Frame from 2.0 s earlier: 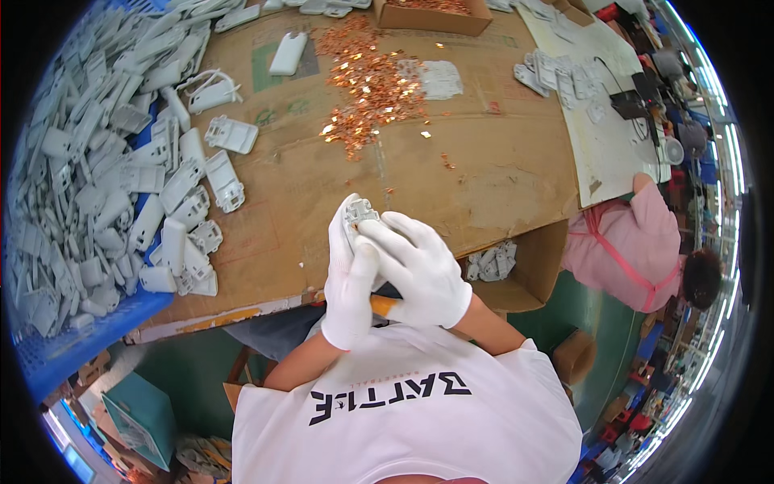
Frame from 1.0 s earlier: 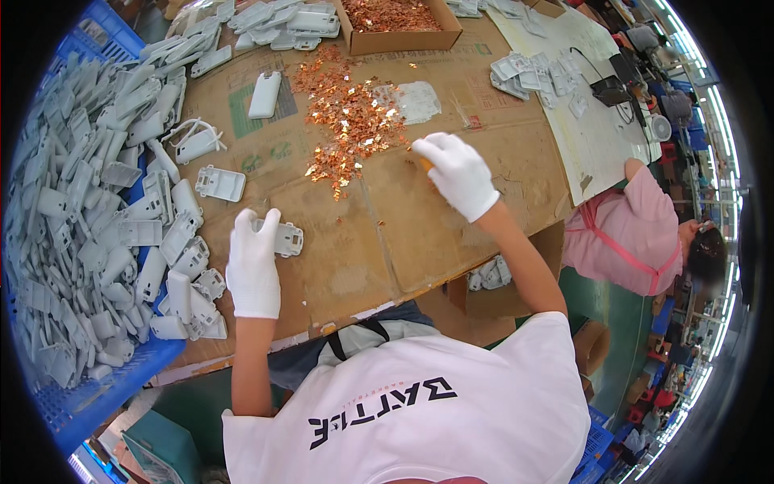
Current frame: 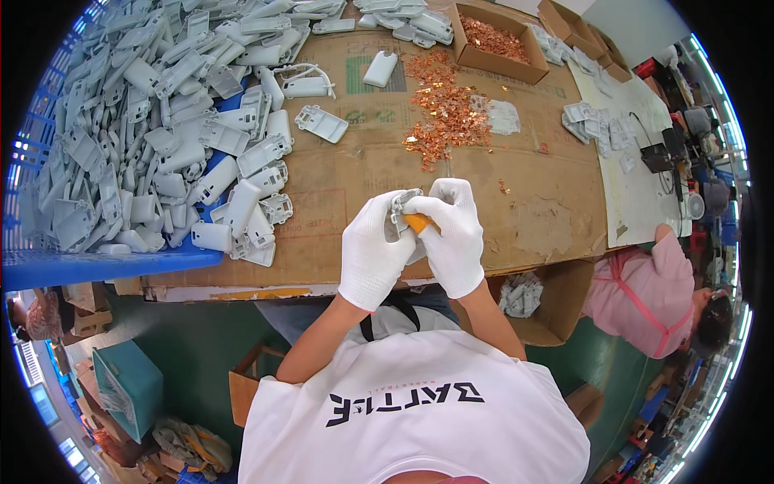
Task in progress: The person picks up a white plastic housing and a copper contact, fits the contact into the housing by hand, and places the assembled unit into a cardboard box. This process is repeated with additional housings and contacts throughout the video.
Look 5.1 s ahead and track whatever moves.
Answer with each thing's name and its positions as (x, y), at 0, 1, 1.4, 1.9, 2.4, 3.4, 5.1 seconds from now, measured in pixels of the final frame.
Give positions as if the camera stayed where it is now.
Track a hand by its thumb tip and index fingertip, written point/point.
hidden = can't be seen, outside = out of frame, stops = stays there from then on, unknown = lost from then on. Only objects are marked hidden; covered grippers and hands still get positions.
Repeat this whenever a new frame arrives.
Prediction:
white plastic housing: (403, 220) (413, 246) (419, 243) (408, 240) (457, 176) (563, 105) (563, 105)
white plastic housing: (322, 123) (322, 123) (322, 123) (322, 123) (322, 123) (340, 172) (295, 309)
small orange-handled tool: (416, 223) (432, 266) (431, 273) (416, 278) (450, 209) (489, 118) hidden
left hand: (406, 223)/(408, 194) (410, 253)/(409, 217) (419, 252)/(420, 215) (412, 250)/(409, 221) (431, 202)/(409, 159) (337, 180)/(318, 147) (316, 293)/(305, 273)
right hand: (417, 220)/(416, 205) (432, 258)/(433, 227) (427, 268)/(419, 239) (418, 276)/(403, 240) (448, 207)/(452, 171) (492, 118)/(486, 115) (332, 299)/(312, 286)

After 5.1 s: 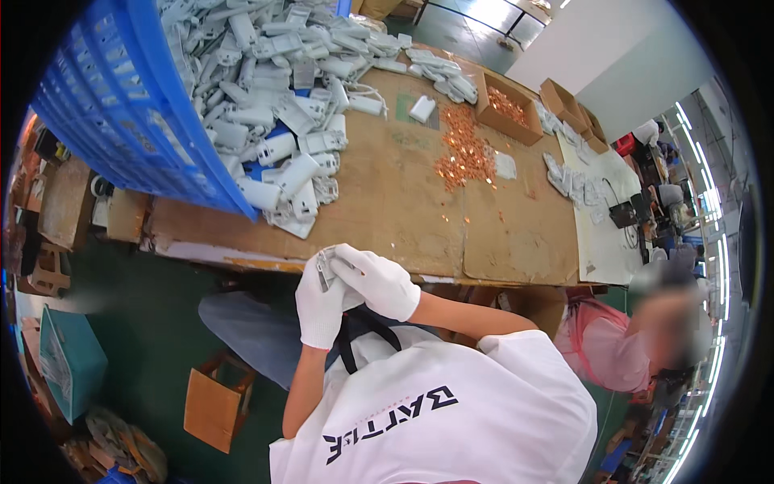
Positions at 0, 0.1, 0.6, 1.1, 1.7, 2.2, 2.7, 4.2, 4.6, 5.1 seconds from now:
white plastic housing: (330, 273) (325, 259) (393, 214) (474, 182) hidden hidden hidden hidden hidden hidden
white plastic housing: hidden hidden hidden hidden hidden hidden (294, 152) (388, 261) stops
small orange-handled tool: hidden hidden hidden (459, 227) (505, 182) (491, 189) (505, 176) (394, 251) (386, 250) (394, 268)
left hand: (342, 272)/(333, 252) (336, 263)/(329, 244) (382, 231)/(379, 215) (437, 203)/(441, 192) (308, 211)/(301, 166) (301, 210)/(304, 178) (296, 148)/(286, 129) (391, 258)/(375, 255) (371, 256)/(368, 252) (391, 273)/(381, 266)
right hand: (353, 282)/(338, 265) (346, 274)/(333, 253) (392, 255)/(379, 220) (460, 224)/(459, 198) (512, 181)/(509, 171) (495, 189)/(490, 183) (504, 177)/(500, 170) (391, 250)/(386, 243) (381, 251)/(374, 246) (390, 265)/(391, 259)

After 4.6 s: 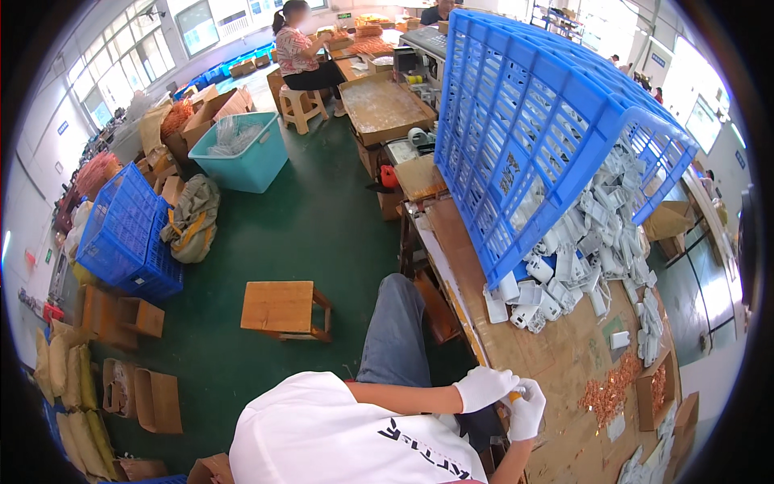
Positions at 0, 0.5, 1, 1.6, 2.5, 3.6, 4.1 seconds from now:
white plastic housing: (510, 403) (511, 405) (551, 402) (560, 402) (582, 395) (581, 410) (599, 429)
small orange-handled tool: (514, 396) (502, 410) (513, 415) (526, 422) (549, 424) (547, 429) (554, 431)
left hand: (504, 388)/(506, 384) (497, 410)/(499, 400) (528, 409)/(538, 398) (536, 408)/(548, 399) (558, 408)/(571, 393) (553, 411)/(565, 400) (576, 413)/(581, 405)
right hand: (511, 393)/(512, 385) (502, 406)/(507, 404) (523, 418)/(541, 401) (525, 422)/(545, 405) (548, 418)/(568, 402) (544, 426)/(569, 412) (554, 432)/(582, 417)

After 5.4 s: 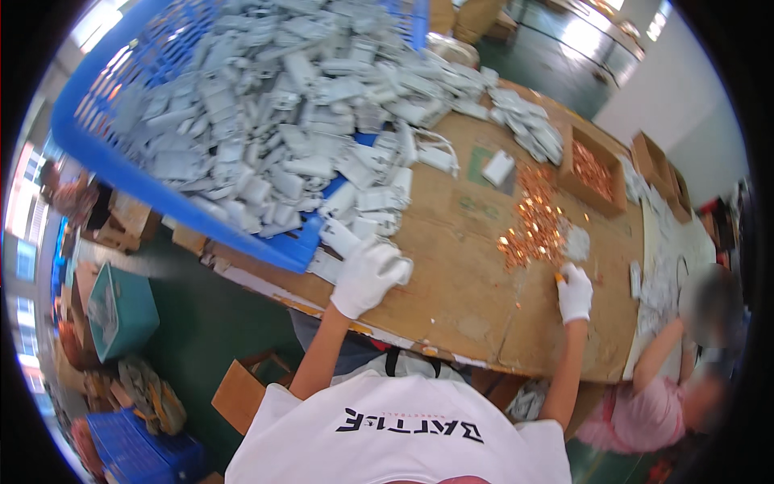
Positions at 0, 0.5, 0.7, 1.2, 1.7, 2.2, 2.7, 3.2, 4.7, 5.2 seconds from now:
white plastic housing: (394, 266) (434, 303) (431, 299) (436, 285) (430, 266) (442, 276) hidden hidden (439, 289) (437, 302)
small orange-handled tool: (559, 277) hidden hidden hidden (450, 286) (445, 277) (461, 295) (461, 301) (444, 305) (441, 319)
left hand: (397, 276)/(399, 268) (430, 307)/(441, 302) (433, 308)/(446, 296) (438, 286)/(449, 260) (443, 272)/(438, 248) (438, 264)/(430, 243) (455, 290)/(451, 281) (458, 299)/(451, 288) (433, 294)/(437, 275) (433, 307)/(440, 289)
right hand: (560, 278)/(564, 276) (567, 278)/(569, 269) (571, 276)/(570, 267) (565, 284)/(566, 273) (452, 285)/(449, 281) (446, 278)/(444, 271) (453, 289)/(454, 279) (453, 297)/(455, 296) (443, 300)/(442, 284) (442, 319)/(442, 302)

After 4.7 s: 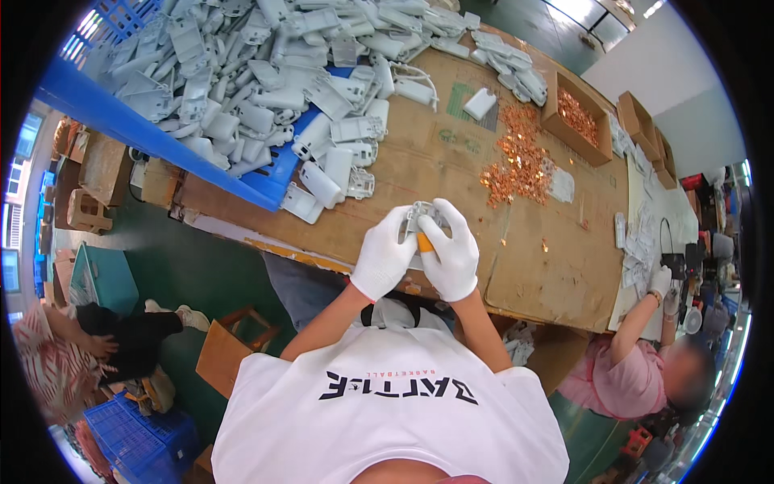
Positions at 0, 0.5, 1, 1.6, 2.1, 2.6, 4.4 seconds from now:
white plastic housing: (418, 225) (419, 240) (463, 237) (491, 251) (572, 224) (626, 224) (626, 224)
white plastic housing: hidden hidden hidden hidden hidden (342, 167) (432, 211)
small orange-handled tool: (424, 242) (422, 257) (446, 248) (470, 258) (507, 227) (533, 205) (446, 211)
left hand: (412, 231)/(415, 211) (413, 245)/(419, 226) (444, 237)/(454, 221) (474, 250)/(481, 236) (495, 221)/(501, 190) (338, 197)/(337, 162) (439, 215)/(443, 197)
right hand: (423, 237)/(421, 220) (423, 257)/(422, 239) (446, 243)/(456, 233) (468, 255)/(480, 243) (561, 240)/(578, 215) (534, 205)/(534, 200) (449, 206)/(455, 196)

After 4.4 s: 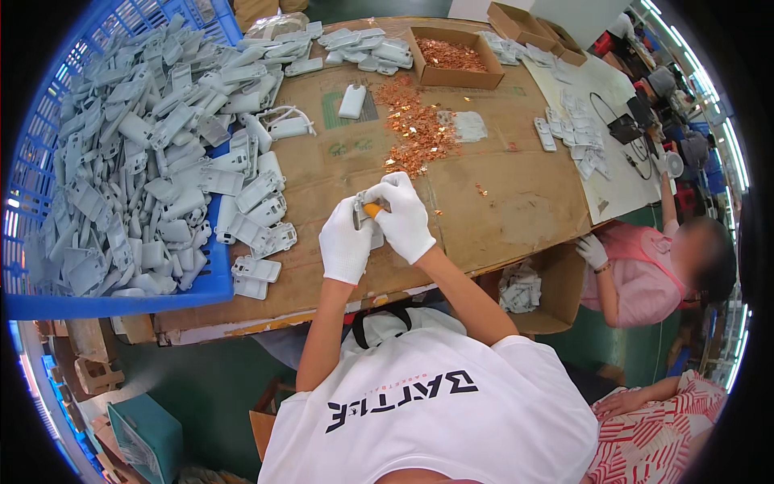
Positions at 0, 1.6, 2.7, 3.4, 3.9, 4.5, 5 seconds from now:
white plastic housing: (366, 215) (386, 212) (531, 118) stops
white plastic housing: (276, 240) (276, 240) (276, 235) (353, 198) (367, 211) (373, 222) (365, 224)
small orange-handled tool: (373, 211) (400, 237) (464, 144) (420, 173) (374, 206) (381, 217) (386, 227)
left hand: (369, 217)/(364, 200) (388, 215)/(386, 193) (277, 240)/(247, 212) (348, 199)/(341, 177) (372, 214)/(362, 194) (382, 223)/(366, 210) (372, 225)/(359, 208)
right hand: (374, 205)/(373, 193) (400, 237)/(389, 212) (466, 143)/(461, 138) (474, 138)/(471, 132) (375, 202)/(373, 190) (373, 217)/(371, 210) (381, 225)/(374, 201)

